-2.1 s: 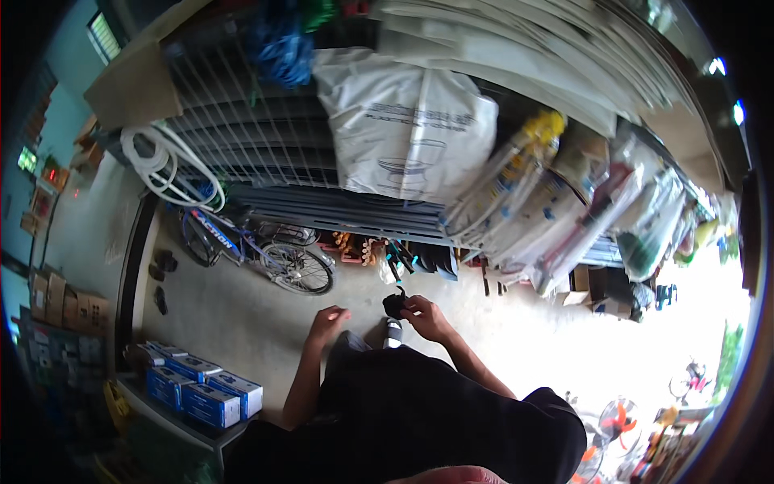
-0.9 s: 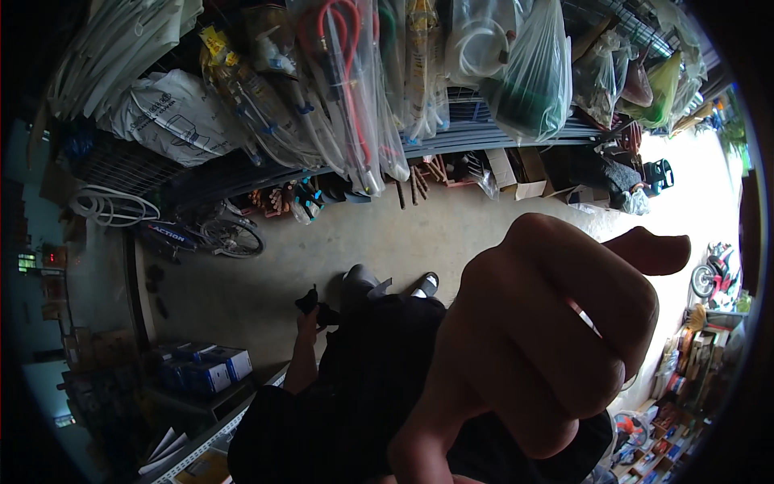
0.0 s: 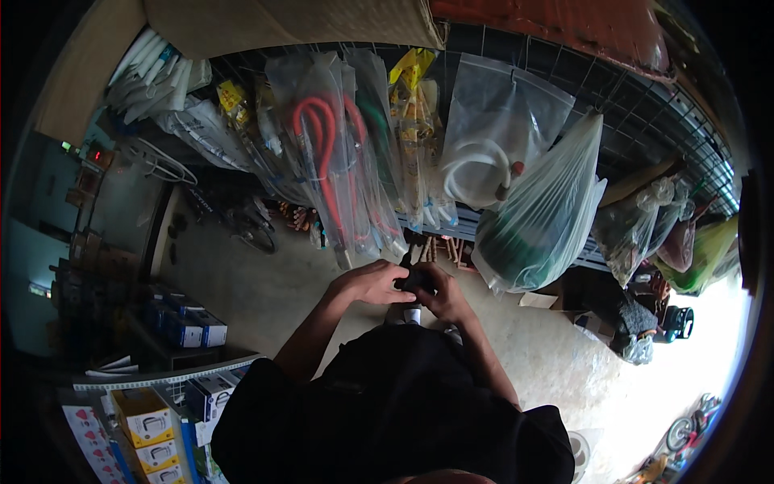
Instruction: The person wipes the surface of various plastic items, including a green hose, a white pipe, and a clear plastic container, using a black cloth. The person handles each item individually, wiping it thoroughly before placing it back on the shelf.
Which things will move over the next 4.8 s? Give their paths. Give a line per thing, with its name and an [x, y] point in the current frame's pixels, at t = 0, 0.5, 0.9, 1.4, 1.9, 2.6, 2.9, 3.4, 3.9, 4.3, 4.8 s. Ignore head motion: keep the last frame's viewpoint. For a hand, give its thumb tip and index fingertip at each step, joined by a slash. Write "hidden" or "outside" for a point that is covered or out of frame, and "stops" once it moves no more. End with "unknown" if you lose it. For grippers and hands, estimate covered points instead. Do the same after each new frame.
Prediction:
black cloth: [414, 281] [453, 306] [460, 302] [395, 206] [423, 229] [433, 221] [435, 205] [428, 203] [427, 209] [427, 197] [425, 217]
green hose in clear bag: [380, 151] [377, 171] [369, 155] [376, 133] [392, 168] [410, 167] [410, 159] [407, 163] [402, 168] [399, 161] [395, 175]
left hand: [407, 297]/[400, 283] [370, 71]/[358, 75] [340, 75]/[343, 82] [351, 68]/[352, 72] [356, 53]/[359, 35] [373, 40]/[372, 35] [357, 37]/[363, 33] [340, 41]/[350, 40] [348, 50]/[358, 41] [347, 44]/[354, 29] [352, 52]/[351, 33]
right hand: [415, 292]/[418, 267] [465, 297]/[456, 282] [460, 266]/[447, 264] [389, 165]/[395, 159] [416, 184]/[428, 199] [432, 154]/[423, 171] [429, 133]/[415, 150] [421, 136]/[401, 144] [417, 144]/[399, 152] [415, 123]/[396, 134] [412, 148]/[394, 157]

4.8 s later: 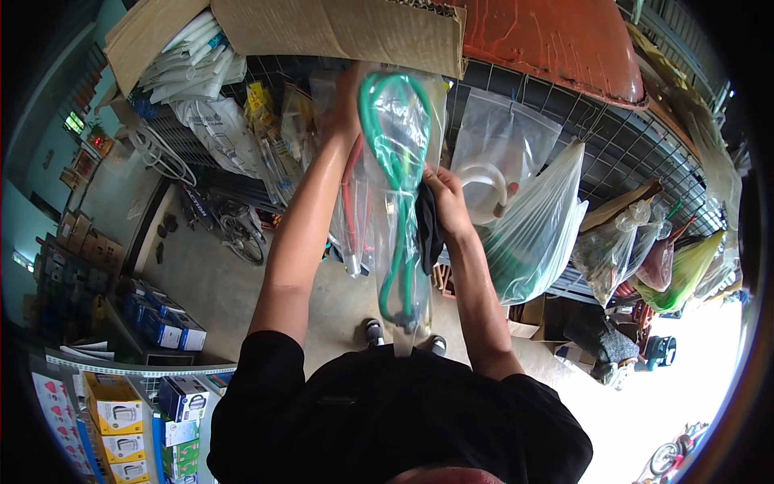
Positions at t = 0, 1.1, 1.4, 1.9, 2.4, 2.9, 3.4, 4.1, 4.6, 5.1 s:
black cloth: [428, 226] [428, 220] [427, 214] [422, 206] [421, 201] [424, 199] [415, 196] [389, 272] [379, 278] [271, 305]
green hose in clear bag: [400, 191] [401, 184] [401, 181] [394, 173] [395, 170] [399, 167] [392, 163] [338, 203] [382, 211] [363, 234]
left hand: [382, 75]/[383, 58] [384, 79]/[383, 48] [384, 70]/[384, 44] [379, 51]/[372, 34] [389, 63]/[383, 38] [387, 61]/[383, 42] [376, 56]/[377, 45] [335, 224]/[329, 211] [353, 303]/[333, 285] [258, 305]/[244, 282]
right hand: [423, 164]/[406, 171] [419, 165]/[406, 172] [419, 155]/[405, 164] [415, 151]/[401, 156] [413, 150]/[399, 152] [414, 152]/[401, 155] [405, 149]/[391, 150] [374, 236]/[377, 231] [376, 221]/[378, 216] [368, 230]/[350, 245]

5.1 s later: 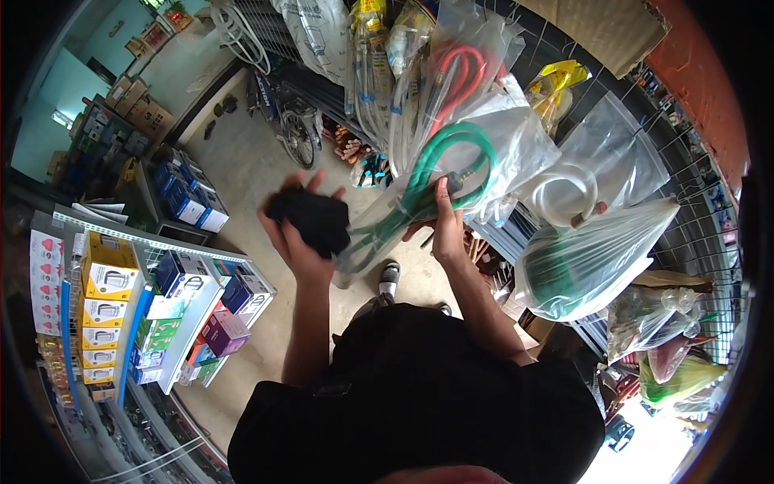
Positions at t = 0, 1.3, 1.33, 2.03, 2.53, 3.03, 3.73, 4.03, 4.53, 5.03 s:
black cloth: [313, 218] [357, 147] [346, 146] [392, 247] [401, 232] [345, 212] [359, 103] [421, 201] [416, 239] [354, 286]
green hose in clear bag: [438, 179] [395, 203] [395, 203] [408, 257] [425, 197] [367, 176] [393, 178] [420, 166] [417, 185] [371, 179]
left hand: [299, 213]/[292, 184] [371, 163]/[376, 147] [357, 157]/[358, 140] [380, 251]/[402, 247] [381, 223]/[384, 200] [351, 176]/[344, 158] [371, 135]/[380, 117] [425, 242]/[440, 223] [418, 274]/[434, 257] [350, 307]/[365, 297]
right hand: [445, 178]/[419, 185] [427, 235]/[424, 204] [430, 237]/[426, 205] [427, 261]/[415, 244] [424, 241]/[424, 209] [401, 234]/[413, 166] [418, 191]/[390, 197] [454, 180]/[414, 188] [433, 185]/[412, 194] [381, 167]/[363, 182]

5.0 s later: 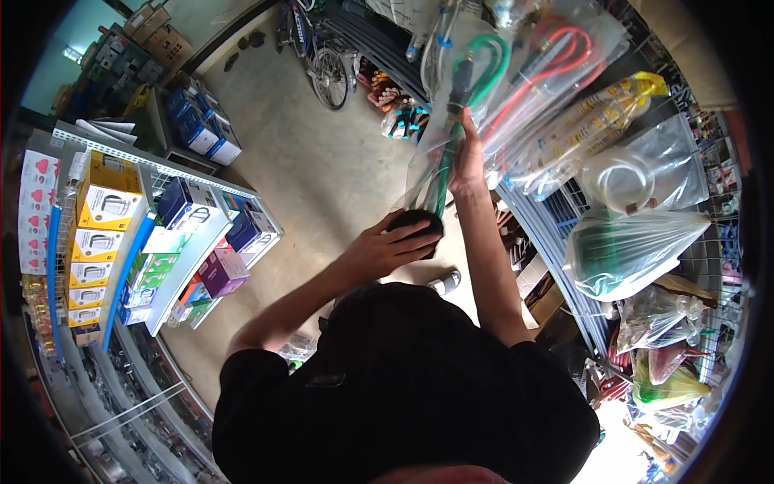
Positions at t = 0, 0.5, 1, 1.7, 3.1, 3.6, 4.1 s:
black cloth: [417, 230] [309, 188] [357, 155] [369, 234] [390, 166] [396, 113] [417, 72]
green hose in clear bag: [457, 121] [396, 134] [383, 129] [422, 137] [553, 223] [449, 195] [408, 168]
left hand: [408, 252]/[429, 243] [306, 197]/[312, 181] [353, 180]/[365, 163] [351, 244]/[371, 238] [387, 152]/[387, 155] [389, 106]/[400, 105] [422, 75]/[411, 70]
right hand: [472, 111]/[446, 122] [416, 116]/[393, 122] [401, 128]/[371, 138] [419, 150]/[404, 154] [515, 243]/[531, 237] [440, 230]/[460, 200] [404, 187]/[420, 171]

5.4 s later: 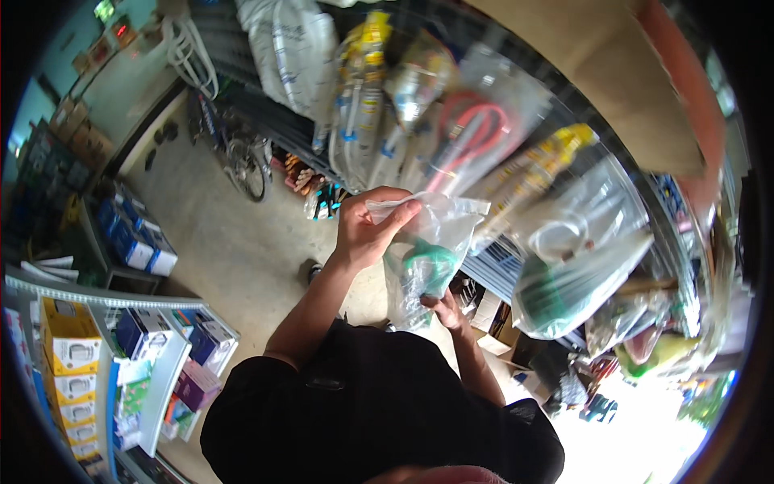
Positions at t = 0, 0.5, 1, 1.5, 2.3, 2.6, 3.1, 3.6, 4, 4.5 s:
green hose in clear bag: [426, 257] [492, 279] [508, 227] [498, 181] [494, 170] [485, 166] [480, 165] [494, 178] [483, 162] [483, 162]
white hoses in yellow-topped packaging: [532, 179] [532, 179] [532, 179] [532, 179] [532, 179] [532, 179] [532, 179] [532, 179] [514, 177] [514, 175]
left hand: [411, 207]/[412, 198] [529, 227]/[525, 220] [529, 174]/[525, 166] [531, 105]/[525, 98] [531, 68]/[528, 62] [527, 61]/[525, 54] [522, 67]/[521, 61] [502, 160]/[524, 146] [478, 181]/[495, 168] [477, 178]/[491, 171]
right hand: [420, 300]/[420, 277] [463, 313]/[464, 271] [548, 184]/[547, 179] [546, 110]/[538, 109] [545, 79]/[543, 74] [540, 76]/[538, 72] [525, 77]/[528, 77] [518, 172]/[539, 160] [471, 204]/[527, 199] [487, 201]/[527, 199]

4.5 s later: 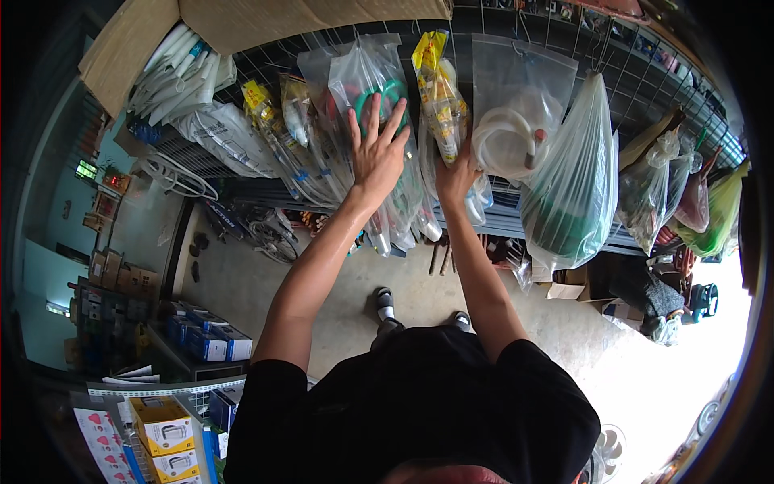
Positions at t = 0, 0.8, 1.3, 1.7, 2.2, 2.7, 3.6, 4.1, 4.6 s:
black cloth: hidden hidden hidden hidden hidden hidden [320, 202] [308, 276] [328, 304]
white hoses in yellow-topped packaging: [445, 121] [449, 143] [443, 140] [436, 158] [430, 140] [444, 147] stops
left hand: [399, 147]/[407, 133] [442, 145]/[431, 117] [444, 152]/[444, 145] [445, 201]/[435, 166] [422, 206]/[410, 189] [332, 257]/[336, 254] [322, 207]/[321, 207] [293, 268]/[299, 260] [292, 301]/[288, 294]
right hand: [440, 159]/[470, 134] [445, 200]/[471, 173] [440, 196]/[453, 165] [438, 230]/[453, 192] [443, 180]/[451, 162] [455, 189]/[471, 174] [444, 292]/[462, 296] [348, 276]/[348, 263] [368, 282]/[367, 281]

